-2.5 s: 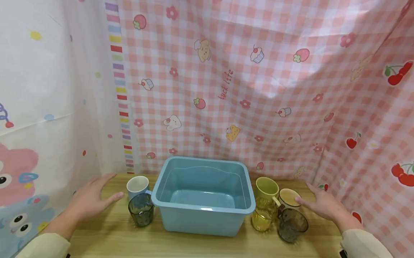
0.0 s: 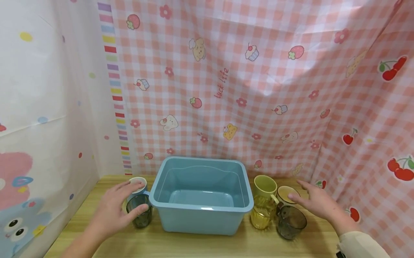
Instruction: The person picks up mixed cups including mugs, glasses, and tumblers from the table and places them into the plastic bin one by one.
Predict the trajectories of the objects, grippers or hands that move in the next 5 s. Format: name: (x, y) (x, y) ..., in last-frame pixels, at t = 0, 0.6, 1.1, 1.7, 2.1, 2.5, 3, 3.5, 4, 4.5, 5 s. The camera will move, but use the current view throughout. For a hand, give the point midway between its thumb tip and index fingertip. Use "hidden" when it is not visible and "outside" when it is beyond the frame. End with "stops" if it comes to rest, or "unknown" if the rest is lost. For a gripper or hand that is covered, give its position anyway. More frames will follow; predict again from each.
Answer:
left hand: (148, 193) (156, 198) (159, 200) (158, 203) stops
right hand: (288, 184) (283, 188) (271, 193) (258, 201) (256, 204) (256, 204) (255, 204) (255, 204) (255, 203) (256, 202) (258, 200)

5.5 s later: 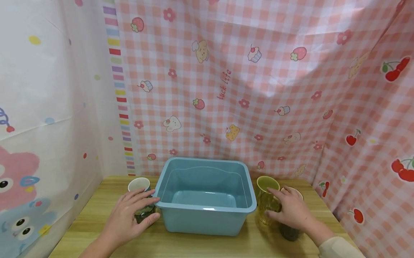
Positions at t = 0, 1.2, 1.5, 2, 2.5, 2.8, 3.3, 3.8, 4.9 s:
yellow translucent glass: (268, 206) (273, 198) (275, 196) (276, 192) (278, 188) (278, 183) (276, 178) (271, 175) (254, 175)
right hand: (262, 198) (267, 188) (267, 185) (270, 182) (271, 178) (271, 173) (269, 168) (265, 165) (248, 165)

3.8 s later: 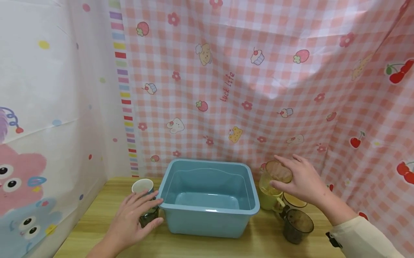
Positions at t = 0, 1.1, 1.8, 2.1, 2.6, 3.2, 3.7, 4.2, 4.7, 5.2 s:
yellow translucent glass: (274, 177) (257, 177) (246, 177) (241, 178) (234, 178) (227, 178) (217, 179) (208, 183) (200, 189) (192, 191)
right hand: (268, 167) (251, 166) (241, 167) (236, 167) (230, 168) (222, 168) (212, 170) (204, 174) (195, 178) (187, 183)

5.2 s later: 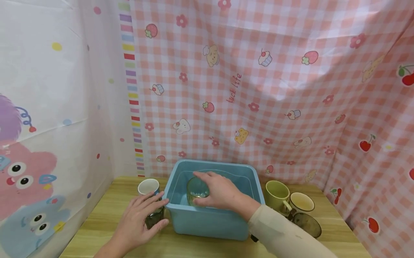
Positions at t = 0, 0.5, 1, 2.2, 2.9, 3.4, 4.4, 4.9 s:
yellow translucent glass: (198, 192) (194, 193) hidden (193, 194) (191, 197) (188, 200) (186, 201) (185, 201)

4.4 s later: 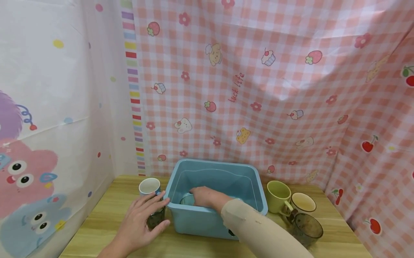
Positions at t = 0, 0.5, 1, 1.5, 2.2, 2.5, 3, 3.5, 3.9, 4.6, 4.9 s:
right hand: (190, 195) (188, 196) (186, 197) (183, 196) (184, 191) (185, 186) (187, 178) unknown

